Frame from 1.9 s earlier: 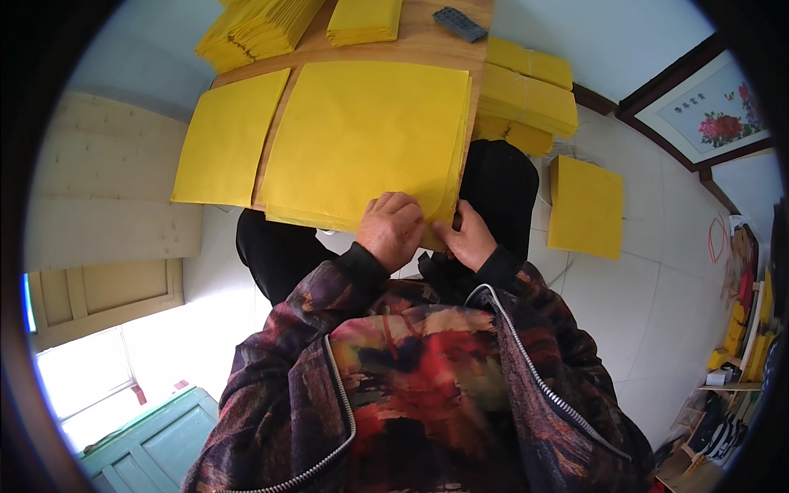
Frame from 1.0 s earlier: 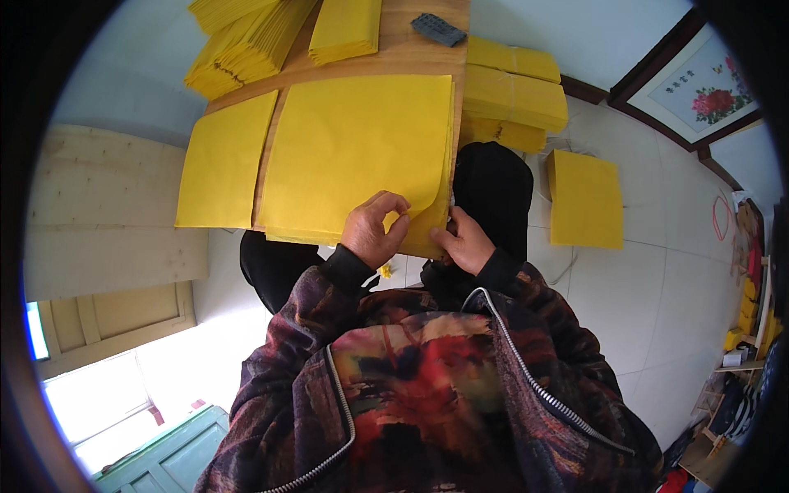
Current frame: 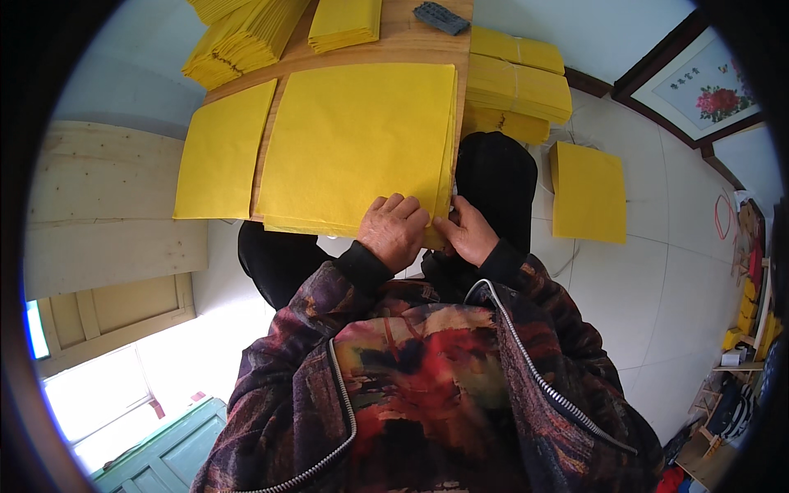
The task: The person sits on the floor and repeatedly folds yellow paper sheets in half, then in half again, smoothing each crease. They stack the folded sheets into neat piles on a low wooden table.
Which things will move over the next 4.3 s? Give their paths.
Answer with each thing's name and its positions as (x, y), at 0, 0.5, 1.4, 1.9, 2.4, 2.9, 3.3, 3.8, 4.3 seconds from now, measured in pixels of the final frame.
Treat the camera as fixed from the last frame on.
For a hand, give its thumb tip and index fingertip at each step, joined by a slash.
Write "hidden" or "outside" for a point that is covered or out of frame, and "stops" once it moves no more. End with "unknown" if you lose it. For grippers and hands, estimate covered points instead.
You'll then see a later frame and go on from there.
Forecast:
left hand: (418, 232)/(419, 225) (418, 235)/(419, 227) (408, 233)/(412, 216) (292, 221)/(286, 214) (270, 206)/(266, 211) (266, 202)/(263, 206) (267, 191)/(262, 183) (248, 180)/(255, 176) (255, 199)/(258, 193)
right hand: (433, 218)/(437, 209) (434, 219)/(437, 208) (443, 227)/(440, 204) (472, 217)/(474, 176) (435, 238)/(433, 204) (434, 238)/(431, 205) (438, 234)/(433, 202) (430, 231)/(428, 194) (439, 216)/(432, 207)

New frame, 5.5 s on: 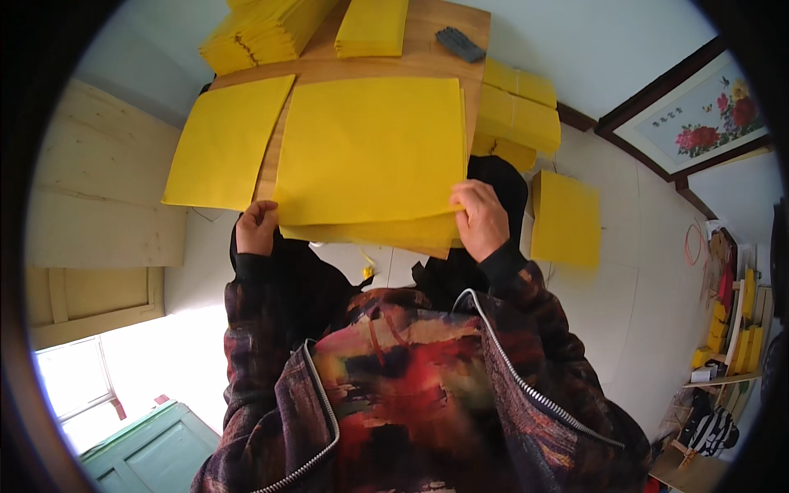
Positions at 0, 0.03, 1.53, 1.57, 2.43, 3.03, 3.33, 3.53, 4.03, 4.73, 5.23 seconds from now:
right hand: (465, 209)/(459, 200) (465, 210)/(459, 201) (462, 228)/(471, 230) (461, 228)/(471, 231) (453, 228)/(462, 232) (457, 223)/(460, 226) (462, 218)/(463, 227) (464, 220)/(467, 226) (473, 220)/(476, 225) (459, 228)/(467, 234) (461, 231)/(470, 237)

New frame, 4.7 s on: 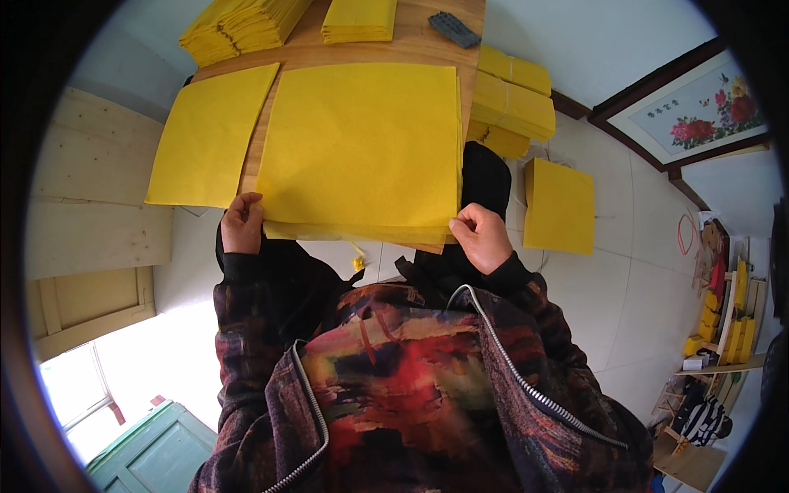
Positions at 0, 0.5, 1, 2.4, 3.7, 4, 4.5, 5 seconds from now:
stack of large yellow paper sheets: (362, 145) (363, 145) (361, 148) (361, 147) (339, 132) (337, 134) (349, 128) (343, 132)
left hand: (258, 205)/(260, 197) (261, 209)/(260, 197) (267, 210)/(263, 195) (270, 221)/(264, 205) (336, 196)/(352, 184) (333, 198)/(343, 182) (381, 210)/(397, 182) (395, 220)/(406, 185)
right hand: (452, 221)/(460, 227) (455, 224)/(464, 230) (456, 218)/(466, 217) (444, 215)/(456, 220) (415, 174)/(423, 169) (405, 180)/(401, 151) (394, 160)/(389, 131) (429, 134)/(418, 127)

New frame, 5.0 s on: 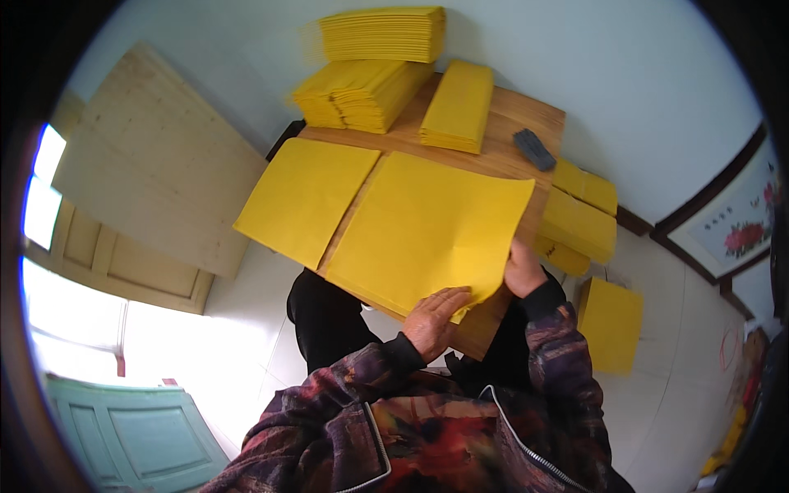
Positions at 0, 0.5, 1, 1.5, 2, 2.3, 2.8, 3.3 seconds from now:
stack of large yellow paper sheets: (424, 234) (439, 237) (435, 231) (441, 238) (444, 238) (441, 237) (432, 229) (438, 243)
left hand: (451, 322)/(467, 295) (367, 264)/(354, 238) (358, 269)/(343, 246) (367, 241)/(361, 221) (377, 194)/(366, 189) (370, 192)/(367, 189) (370, 185)/(363, 183) (371, 202)/(367, 192)
right hand: (497, 251)/(489, 242) (509, 235)/(506, 221) (511, 230)/(504, 220) (515, 226)/(507, 222) stops

